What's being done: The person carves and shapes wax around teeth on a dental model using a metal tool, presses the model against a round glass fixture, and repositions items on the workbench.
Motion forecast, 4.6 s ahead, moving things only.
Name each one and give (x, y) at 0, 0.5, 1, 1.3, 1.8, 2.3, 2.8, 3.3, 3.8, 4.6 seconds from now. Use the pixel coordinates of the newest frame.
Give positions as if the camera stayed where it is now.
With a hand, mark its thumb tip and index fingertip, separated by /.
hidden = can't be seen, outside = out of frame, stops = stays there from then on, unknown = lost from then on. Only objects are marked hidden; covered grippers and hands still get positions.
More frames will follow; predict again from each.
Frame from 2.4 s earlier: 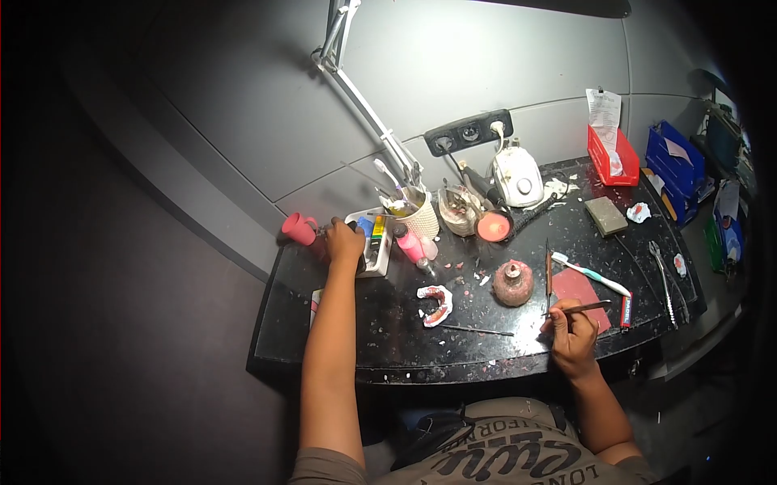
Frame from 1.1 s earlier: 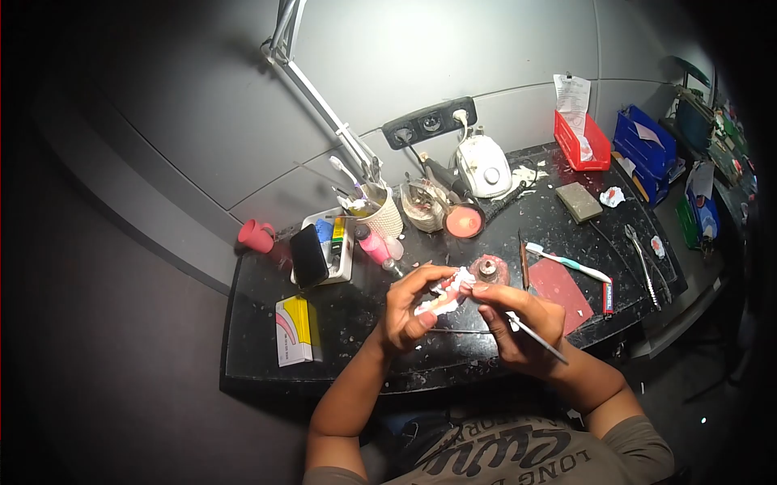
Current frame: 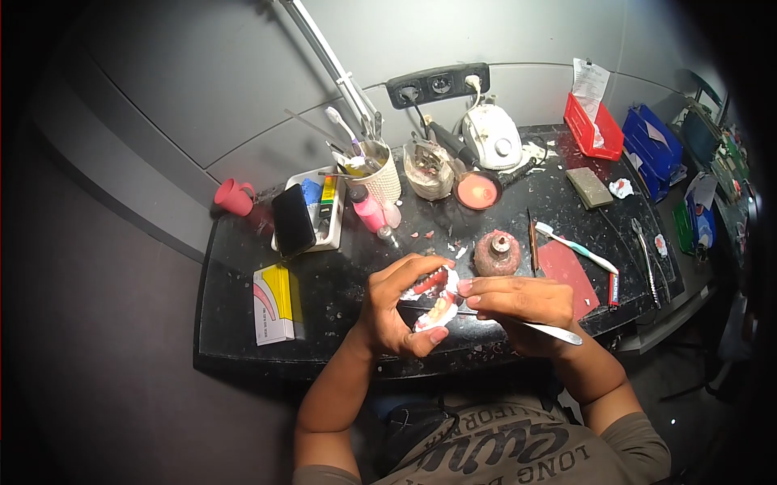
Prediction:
white dental model with pink wax and teeth: (437, 298) (439, 298) (439, 298) (441, 300) (443, 300) (444, 298) (442, 284) (444, 277) (451, 267) (450, 270)
metal wax carving tool: (520, 323) (518, 323) (517, 328) (519, 333) (520, 339) (521, 340) (530, 324) (514, 312) (526, 311) (528, 303)
left hand: (447, 329)/(444, 262) (448, 333)/(442, 261) (443, 331)/(446, 264) (442, 332)/(446, 264) (445, 335)/(442, 261) (453, 335)/(440, 258) (461, 323)/(435, 251) (434, 275)/(435, 261) (453, 293)/(441, 237) (460, 302)/(442, 246)
right hand: (481, 307)/(473, 294) (488, 310)/(473, 295) (490, 314)/(476, 296) (483, 311)/(476, 301) (482, 314)/(480, 302) (485, 313)/(481, 303) (489, 303)/(490, 289) (480, 289)/(480, 272) (490, 295)/(486, 280) (488, 293)/(480, 282)

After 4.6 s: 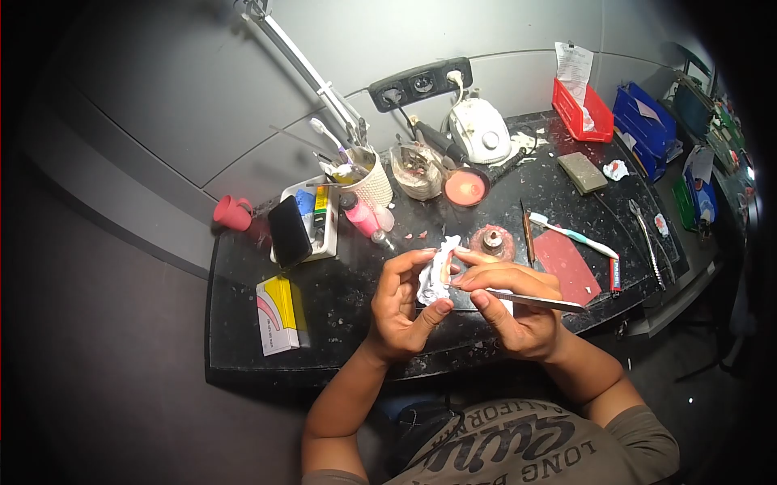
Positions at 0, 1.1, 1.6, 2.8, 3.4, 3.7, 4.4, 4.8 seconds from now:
left hand: (450, 301)/(428, 246) (439, 302)/(429, 248) (424, 295)/(430, 245) (436, 310)/(431, 255) (434, 307)/(427, 250) (417, 296)/(428, 244) (407, 286)/(435, 247) (408, 292)/(438, 252)
right hand: (476, 291)/(467, 280) (472, 294)/(468, 287) (467, 296)/(460, 288) (477, 302)/(468, 291) (474, 299)/(465, 288) (485, 303)/(474, 295) (473, 299)/(466, 287) (471, 298)/(462, 289)

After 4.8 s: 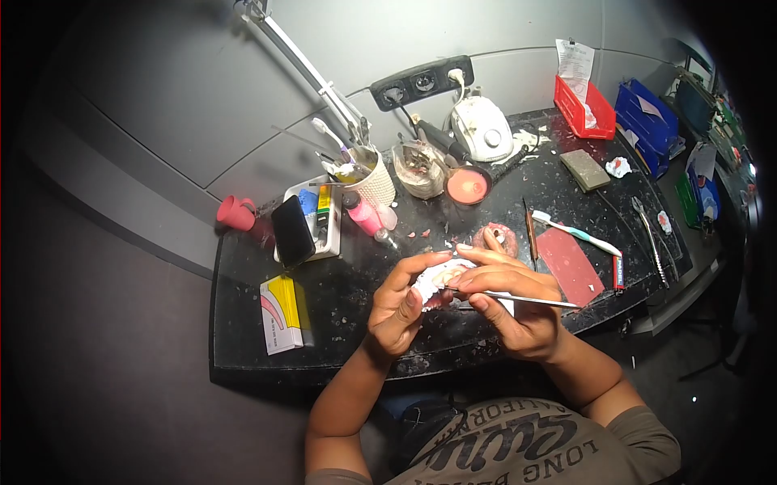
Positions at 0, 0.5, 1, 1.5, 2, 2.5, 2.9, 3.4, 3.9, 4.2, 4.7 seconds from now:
metal wax carving tool: (511, 297) (510, 297) (509, 308) (550, 288) (510, 309) (507, 312) (509, 309) (517, 292) (517, 293) (525, 288) (509, 303)
left hand: (410, 290)/(440, 250) (411, 289)/(439, 249) (408, 285)/(443, 247) (454, 304)/(415, 234) (457, 298)/(414, 239) (453, 295)/(410, 237) (456, 296)/(416, 235) (457, 307)/(432, 236) (452, 308)/(439, 236) (459, 309)/(435, 233) (465, 305)/(417, 241)
right hand: (472, 296)/(464, 287) (471, 295)/(462, 287) (475, 298)/(465, 292) (516, 301)/(509, 285) (470, 302)/(464, 289) (465, 300)/(462, 289) (469, 298)/(466, 287) (479, 290)/(473, 280) (478, 294)/(469, 284) (481, 291)/(475, 283) (470, 294)/(468, 283)

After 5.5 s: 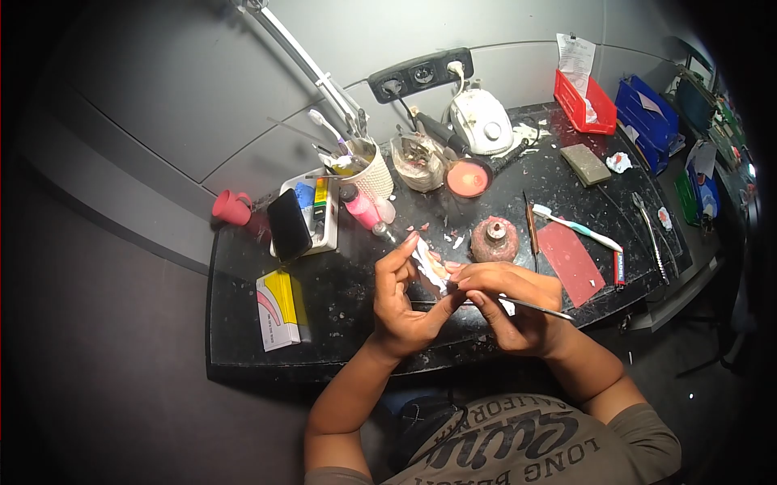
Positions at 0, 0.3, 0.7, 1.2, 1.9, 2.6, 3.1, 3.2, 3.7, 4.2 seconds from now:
metal wax carving tool: (510, 301) (513, 295) (514, 291) (509, 296) (507, 295) (505, 295) (501, 296) (500, 299) (502, 280) (499, 289)
left hand: (463, 290)/(413, 233) (463, 298)/(421, 232) (462, 295)/(418, 231) (463, 290)/(408, 231) (461, 287)/(405, 233) (460, 289)/(404, 237) (459, 289)/(403, 234) (460, 290)/(402, 232) (458, 287)/(397, 233) (456, 283)/(396, 234)

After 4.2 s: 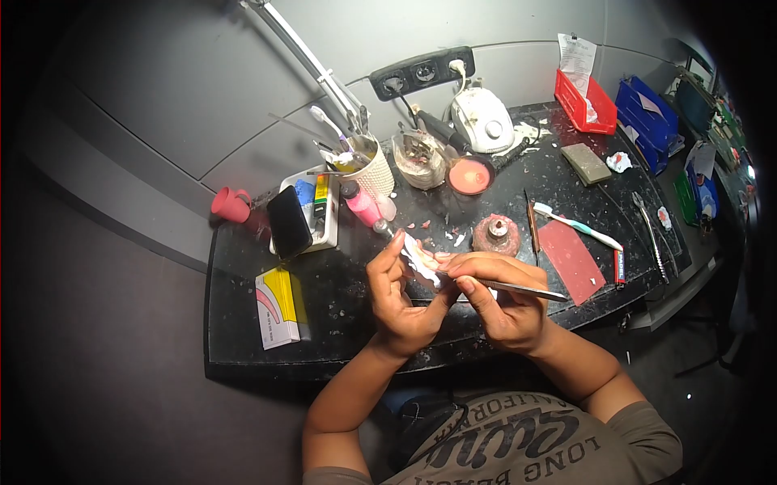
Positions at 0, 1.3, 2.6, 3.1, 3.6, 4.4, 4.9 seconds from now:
white dental model with pink wax and teeth: (420, 259) (432, 268) (433, 264) (430, 266) (429, 277) (427, 282) (434, 275)
metal wax carving tool: (503, 286) (516, 291) (512, 296) (512, 292) (557, 254) (505, 309) (519, 288)
left hand: (458, 280)/(399, 230) (448, 290)/(423, 226) (456, 286)/(421, 224) (457, 283)/(415, 226) (429, 297)/(439, 237) (440, 300)/(440, 241) (446, 294)/(442, 238)
right hand: (462, 277)/(455, 269) (475, 291)/(468, 278) (474, 289)/(470, 278) (476, 283)/(469, 272) (522, 263)/(520, 257) (464, 295)/(460, 280) (477, 289)/(470, 280)

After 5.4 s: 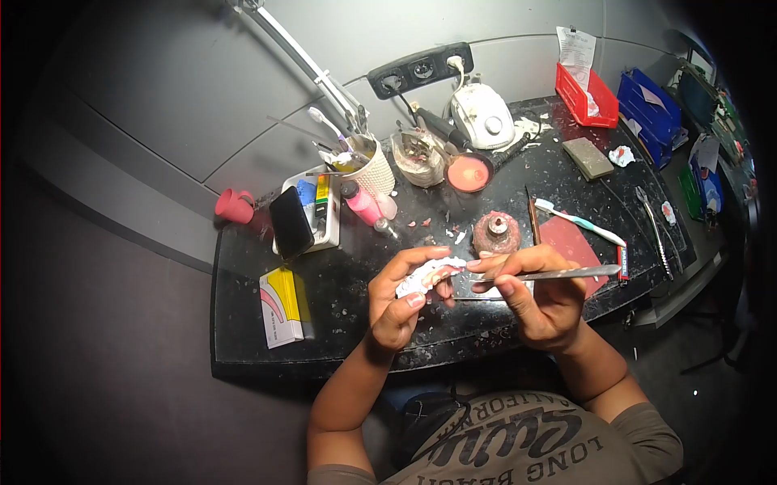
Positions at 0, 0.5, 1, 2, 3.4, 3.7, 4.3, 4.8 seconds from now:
white dental model with pink wax and teeth: (429, 276) (421, 291) (422, 294) (425, 291) (432, 285) (439, 268) (440, 269) (441, 274)
metal wax carving tool: (545, 275) (511, 304) (510, 307) (517, 309) (517, 291) (562, 265) (525, 303) (517, 309)
left hand: (417, 298)/(441, 245) (410, 304)/(443, 267) (413, 309)/(444, 273) (410, 302)/(445, 269) (410, 284)/(452, 260) (446, 296)/(439, 239) stops
right hand: (499, 278)/(496, 270) (466, 299)/(463, 283) (463, 305)/(461, 291) (474, 300)/(469, 289) (479, 283)/(476, 271) (530, 261)/(524, 253) (478, 292)/(477, 275) (468, 293)/(467, 277)

